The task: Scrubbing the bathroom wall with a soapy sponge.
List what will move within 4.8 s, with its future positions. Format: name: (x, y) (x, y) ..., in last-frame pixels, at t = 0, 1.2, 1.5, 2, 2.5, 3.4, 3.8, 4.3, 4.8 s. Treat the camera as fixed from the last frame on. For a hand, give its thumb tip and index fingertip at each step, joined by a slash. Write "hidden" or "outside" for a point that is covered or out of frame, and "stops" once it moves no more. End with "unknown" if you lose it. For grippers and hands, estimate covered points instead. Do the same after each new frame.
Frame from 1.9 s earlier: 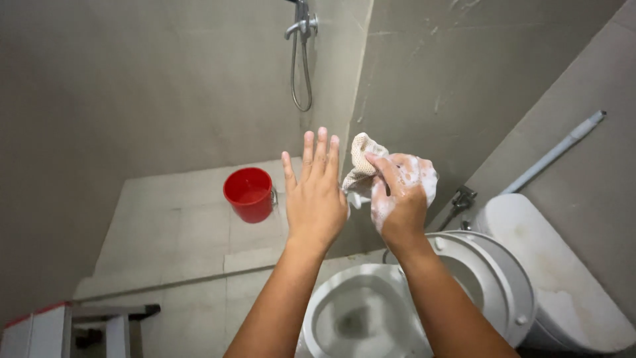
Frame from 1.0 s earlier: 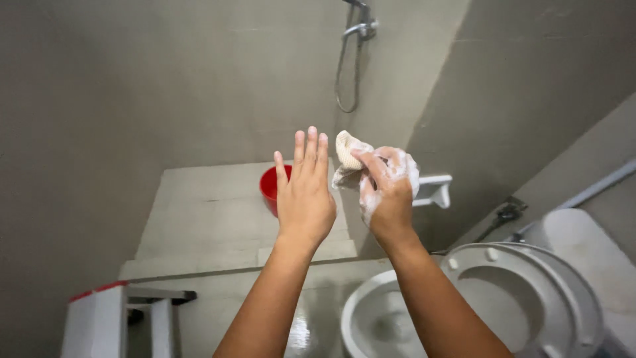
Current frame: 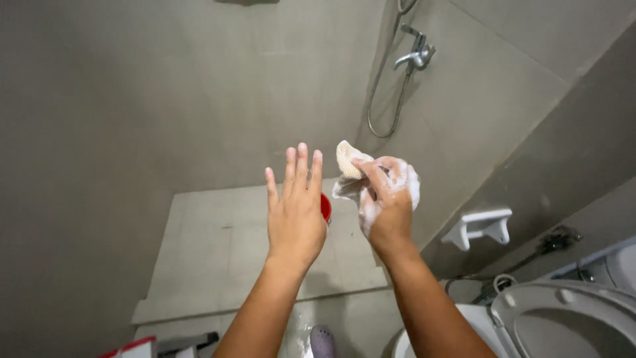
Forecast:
soapy beige mesh sponge: (354, 171) (377, 67) (404, 65) (545, 65) outside outside outside outside outside
left hand: (308, 201)/(315, 153) (345, 84)/(361, 36) (373, 78)/(395, 27) (486, 90)/(510, 12) (622, 28)/outside outside outside outside outside
right hand: (369, 187)/(355, 163) (387, 90)/(380, 58) (409, 93)/(407, 55) (546, 105)/(557, 51) outside outside outside outside outside

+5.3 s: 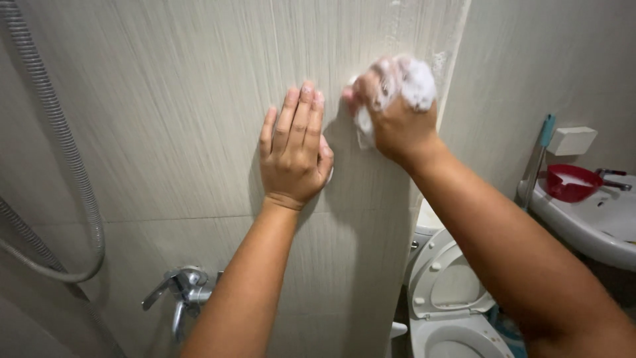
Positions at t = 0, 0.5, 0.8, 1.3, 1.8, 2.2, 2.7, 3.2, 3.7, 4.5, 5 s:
soapy beige mesh sponge: (386, 92) (388, 104) (379, 152) (414, 17) (372, 157) (382, 11) (337, 133) (316, 5) (305, 83) (325, 104) (333, 170)
left hand: (317, 136)/(317, 95) (316, 137)/(316, 96) (318, 137)/(320, 96) (319, 139)/(320, 98) (315, 139)/(319, 97) (311, 140)/(316, 99) (286, 126)/(271, 85) (285, 132)/(247, 91) (297, 145)/(261, 99) (306, 151)/(292, 105) (313, 157)/(303, 112)
right hand: (348, 87)/(363, 89) (347, 144)/(364, 88) (355, 168)/(350, 140) (381, 40)/outside (342, 175)/(330, 150) (345, 40)/outside (318, 156)/(304, 120) (291, 37)/outside (294, 120)/(264, 87) (307, 127)/(293, 84) (325, 196)/(304, 168)

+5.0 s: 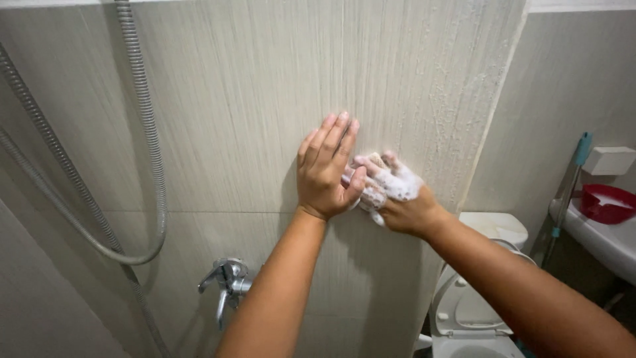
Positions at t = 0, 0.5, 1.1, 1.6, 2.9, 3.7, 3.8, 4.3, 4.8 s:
soapy beige mesh sponge: (376, 179) (383, 156) (408, 77) (377, 195) (389, 147) (378, 112) (378, 107) (381, 31) (371, 74)
left hand: (361, 165)/(353, 123) (360, 166)/(351, 123) (357, 165)/(350, 125) (353, 165)/(341, 129) (357, 166)/(340, 126) (353, 161)/(345, 127) (353, 162)/(344, 130) (350, 161)/(343, 131) (348, 165)/(337, 141)
right hand: (367, 204)/(348, 177) (368, 170)/(360, 134) (386, 104)/(381, 62) (363, 213)/(356, 188) (371, 177)/(356, 146) (365, 134)/(357, 102) (364, 130)/(359, 106) (342, 23)/(357, 28) (357, 96)/(339, 64)

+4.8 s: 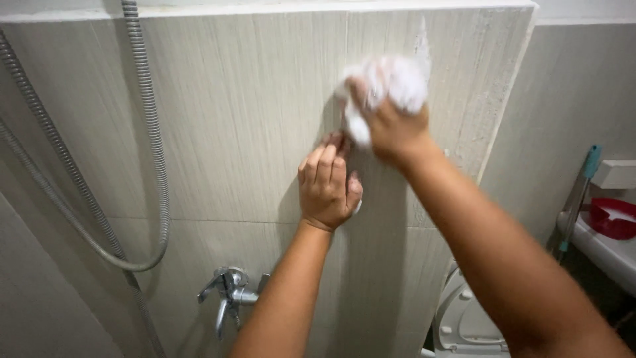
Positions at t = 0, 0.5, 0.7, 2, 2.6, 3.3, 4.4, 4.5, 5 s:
soapy beige mesh sponge: (378, 89) (386, 96) (388, 105) (412, 221) (434, 217) (428, 269) (418, 292) (406, 313) (392, 221)
left hand: (354, 175)/(344, 152) (355, 174)/(342, 146) (357, 176)/(343, 146) (375, 251)/(356, 218) (394, 252)/(384, 221) (383, 274)/(375, 252) (383, 285)/(375, 263) (383, 284)/(375, 264) (358, 306)/(362, 279)
right hand: (364, 110)/(347, 80) (365, 121)/(358, 97) (369, 118)/(365, 95) (388, 221)/(398, 220) (410, 206)/(421, 213) (411, 251)/(420, 260) (404, 290)/(406, 292) (390, 311)/(393, 313) (380, 246)/(377, 214)

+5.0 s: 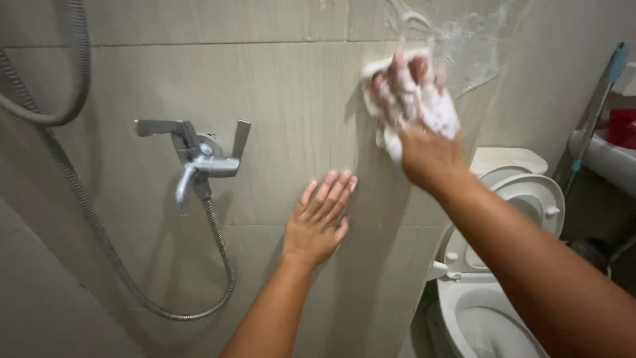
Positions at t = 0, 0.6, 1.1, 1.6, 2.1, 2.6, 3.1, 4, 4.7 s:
soapy beige mesh sponge: (397, 87) (316, 186) (285, 99) (277, 175) (303, 55) (238, 146) (231, 85) (239, 25) outside
left hand: (346, 218)/(352, 179) (294, 221)/(273, 165) (252, 204)/(230, 163) (240, 219)/(230, 169) (241, 206)/(230, 168) (225, 216)/(221, 193) (205, 223)/(204, 190) (216, 167)/(204, 93) outside
right hand: (378, 129)/(377, 77) (309, 210)/(283, 186) (268, 104)/(267, 95) (259, 189)/(263, 182) (279, 71)/(327, 20) (244, 173)/(214, 141) (233, 121)/(209, 67) (245, 70)/(212, 2) outside

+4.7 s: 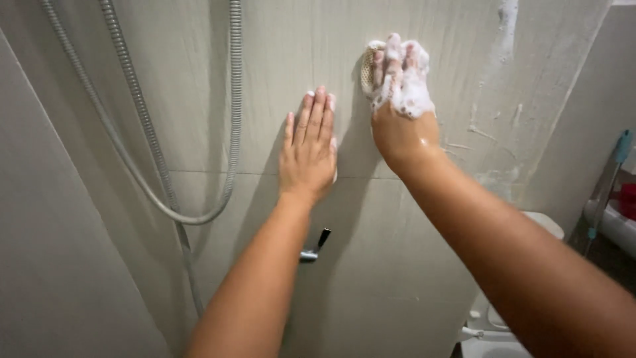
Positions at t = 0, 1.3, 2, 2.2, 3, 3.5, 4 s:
soapy beige mesh sponge: (388, 72) (395, 78) (400, 91) (392, 116) (387, 136) (412, 24) (381, 12)
left hand: (332, 142)/(328, 97) (336, 146)/(335, 113) (333, 151)/(334, 119) (333, 154)/(335, 123) (336, 154)/(340, 126) (338, 156)/(341, 126) (333, 155)/(336, 133)
right hand: (389, 105)/(380, 54) (386, 107)/(397, 58) (386, 114)/(386, 90) (388, 136)/(378, 108) (363, 149)/(367, 113) (388, 20)/outside (344, 36)/outside

